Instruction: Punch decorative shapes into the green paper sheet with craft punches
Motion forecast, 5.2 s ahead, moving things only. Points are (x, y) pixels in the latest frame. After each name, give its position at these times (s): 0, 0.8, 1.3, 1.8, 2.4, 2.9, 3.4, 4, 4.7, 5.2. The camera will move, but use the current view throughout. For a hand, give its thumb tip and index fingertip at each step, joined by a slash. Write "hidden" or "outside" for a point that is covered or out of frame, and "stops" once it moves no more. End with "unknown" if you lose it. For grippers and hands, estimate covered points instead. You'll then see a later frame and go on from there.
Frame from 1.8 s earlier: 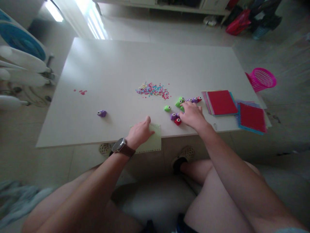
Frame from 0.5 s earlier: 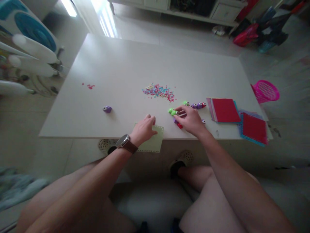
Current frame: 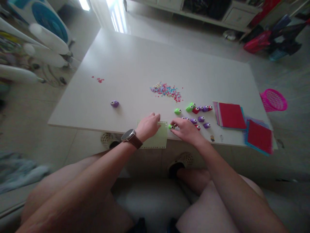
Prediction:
small green craft punch: (171, 127) (170, 127) (170, 127) (169, 127) (168, 127) (167, 128) (166, 130) (166, 130) (173, 125) (178, 125)
left hand: (159, 125)/(159, 122) (159, 125)/(159, 122) (159, 124)/(159, 121) (159, 124)/(159, 121) (159, 125)/(159, 120) (159, 124)/(158, 124) (168, 126)/(160, 125) (168, 125)/(159, 124) (160, 128)/(158, 126) (160, 131)/(158, 125)
right hand: (172, 130)/(171, 127) (172, 130)/(172, 128) (171, 130)/(172, 128) (171, 130)/(173, 129) (168, 129)/(168, 127) (169, 128)/(168, 127) (167, 127)/(167, 127) (166, 127)/(167, 128) (173, 126)/(172, 122) (181, 127)/(177, 125)

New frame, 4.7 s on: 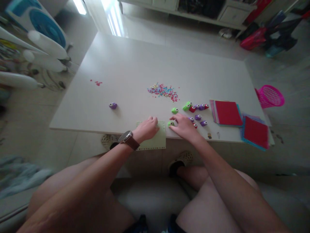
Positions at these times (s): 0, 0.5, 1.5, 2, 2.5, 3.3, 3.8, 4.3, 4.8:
left hand: (158, 127)/(157, 125) (158, 131)/(157, 125) (157, 126)/(157, 121) (171, 141)/(172, 140) (197, 187)/(219, 197) (196, 181)/(222, 201) (203, 183)/(223, 197) stops
right hand: (171, 125)/(170, 121) (178, 126)/(174, 124) (169, 144)/(166, 146) unknown

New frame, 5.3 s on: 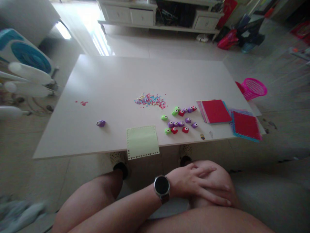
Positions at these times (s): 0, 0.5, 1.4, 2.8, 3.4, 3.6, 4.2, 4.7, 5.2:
right hand: (185, 167)/(200, 162) (185, 165)/(199, 162) (184, 167)/(196, 163) (187, 165)/(201, 163) (186, 165)/(199, 160) (186, 165)/(200, 160) (187, 164)/(204, 161) (189, 164)/(207, 163) (187, 165)/(199, 163)

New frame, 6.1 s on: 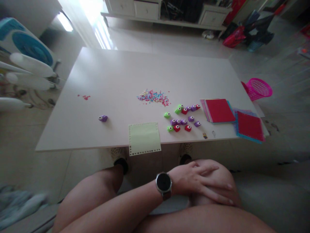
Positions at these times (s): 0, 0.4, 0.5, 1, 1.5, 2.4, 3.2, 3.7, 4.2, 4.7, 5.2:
right hand: (187, 163)/(201, 162) (189, 161)/(206, 161) (188, 162)/(203, 160) (188, 161)/(205, 160) (189, 162)/(207, 160) (189, 160)/(208, 160) (190, 162)/(206, 160) (187, 163)/(202, 161) (187, 162)/(202, 162) (190, 163)/(207, 162) (188, 162)/(201, 160)

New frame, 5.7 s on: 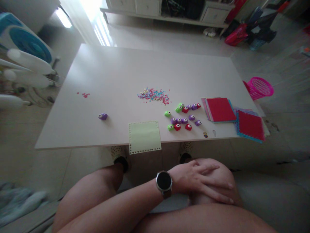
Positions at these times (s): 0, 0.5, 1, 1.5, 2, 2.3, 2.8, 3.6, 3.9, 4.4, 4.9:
right hand: (188, 161)/(199, 158) (187, 161)/(201, 158) (187, 161)/(200, 158) (188, 161)/(199, 159) (187, 163)/(197, 158) (188, 162)/(196, 157) (187, 163)/(192, 158) (188, 162)/(197, 155) (192, 160)/(209, 162) (188, 162)/(196, 157) (188, 164)/(197, 159)

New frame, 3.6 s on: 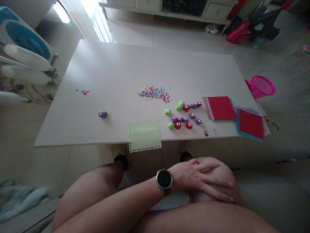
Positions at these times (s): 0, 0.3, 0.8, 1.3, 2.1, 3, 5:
right hand: (188, 160)/(198, 154) (192, 158)/(210, 160) (188, 161)/(196, 155) (188, 163)/(197, 158) (189, 161)/(202, 159) (187, 161)/(200, 158) (188, 161)/(199, 156)

